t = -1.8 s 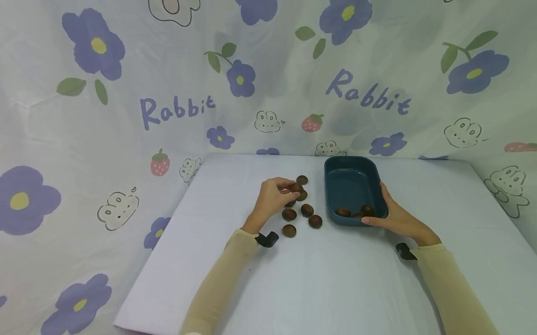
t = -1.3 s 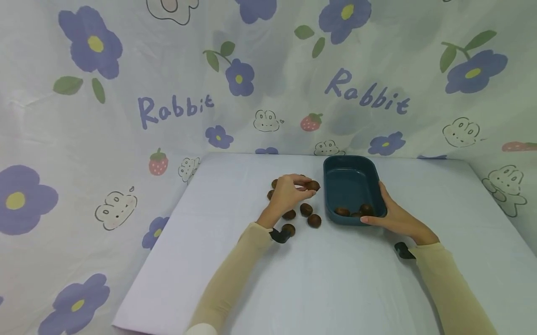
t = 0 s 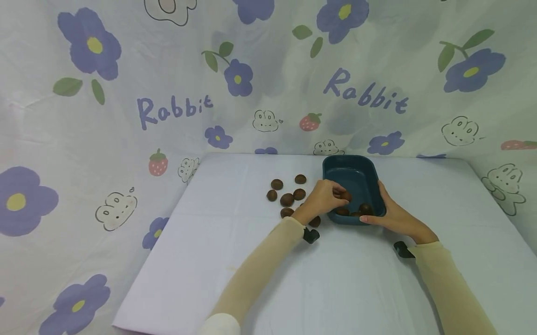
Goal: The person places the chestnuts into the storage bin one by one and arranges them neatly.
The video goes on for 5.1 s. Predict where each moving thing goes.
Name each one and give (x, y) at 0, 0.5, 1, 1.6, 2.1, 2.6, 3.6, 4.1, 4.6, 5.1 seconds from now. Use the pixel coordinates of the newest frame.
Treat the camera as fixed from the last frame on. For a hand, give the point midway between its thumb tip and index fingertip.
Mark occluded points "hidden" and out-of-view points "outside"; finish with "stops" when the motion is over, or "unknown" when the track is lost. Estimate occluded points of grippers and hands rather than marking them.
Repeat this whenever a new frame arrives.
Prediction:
brown chestnut: (346, 196) (351, 200) (352, 201) stops
left hand: (340, 198) (344, 202) (345, 203) (348, 206) (349, 199) (317, 186) (259, 188) (264, 194) stops

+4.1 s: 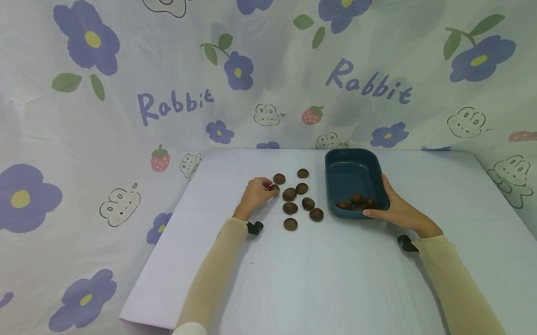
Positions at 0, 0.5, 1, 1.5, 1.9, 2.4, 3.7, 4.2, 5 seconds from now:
brown chestnut: (274, 190) (274, 189) (273, 188) (277, 185) (283, 184) (295, 183) (331, 185) (339, 188) (348, 193)
left hand: (266, 189) (266, 190) (264, 188) (269, 186) (274, 185) (285, 185) (324, 186) (333, 189) (340, 195)

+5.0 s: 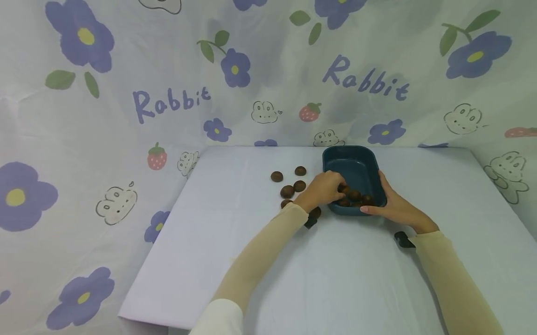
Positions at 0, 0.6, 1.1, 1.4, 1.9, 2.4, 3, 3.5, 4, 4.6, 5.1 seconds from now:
left hand: (338, 192) (339, 193) (343, 195) (344, 194) (329, 174) (285, 168) (275, 177) (276, 186) (279, 192) (279, 192) (276, 185)

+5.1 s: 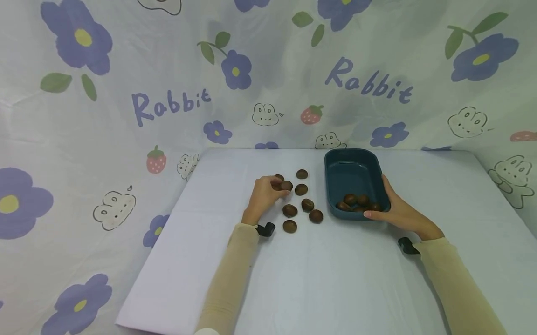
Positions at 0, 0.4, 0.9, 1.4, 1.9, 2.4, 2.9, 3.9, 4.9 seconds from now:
brown chestnut: (286, 186) (290, 182) (297, 184) (310, 179) (327, 182) (337, 187) (341, 191) (342, 196) (337, 198)
left hand: (278, 189) (282, 185) (289, 185) (301, 182) (319, 184) (330, 188) (333, 194) (334, 198) (309, 177)

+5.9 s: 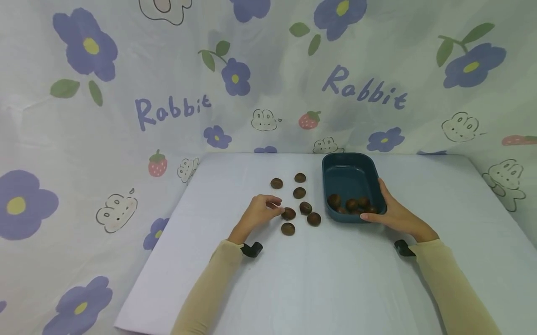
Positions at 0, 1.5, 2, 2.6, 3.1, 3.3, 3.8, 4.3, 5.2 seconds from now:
brown chestnut: (288, 213) (286, 203) (288, 195) (301, 184) (316, 178) (321, 176) (332, 177) (338, 183) (347, 192)
left hand: (274, 207) (276, 203) (280, 196) (291, 184) (306, 178) (312, 176) (323, 178) (330, 183) (340, 193)

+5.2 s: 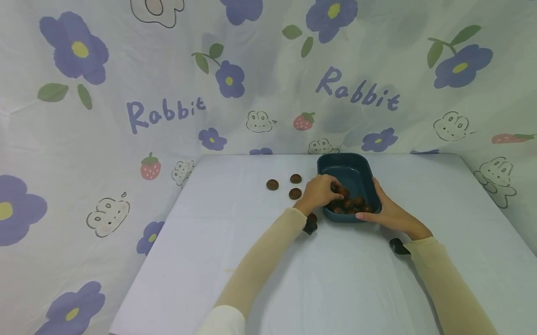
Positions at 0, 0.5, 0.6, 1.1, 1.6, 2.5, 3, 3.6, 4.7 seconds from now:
left hand: (335, 193) (336, 193) (337, 194) (339, 195) (335, 185) (263, 170) (260, 177) (264, 183) (268, 176)

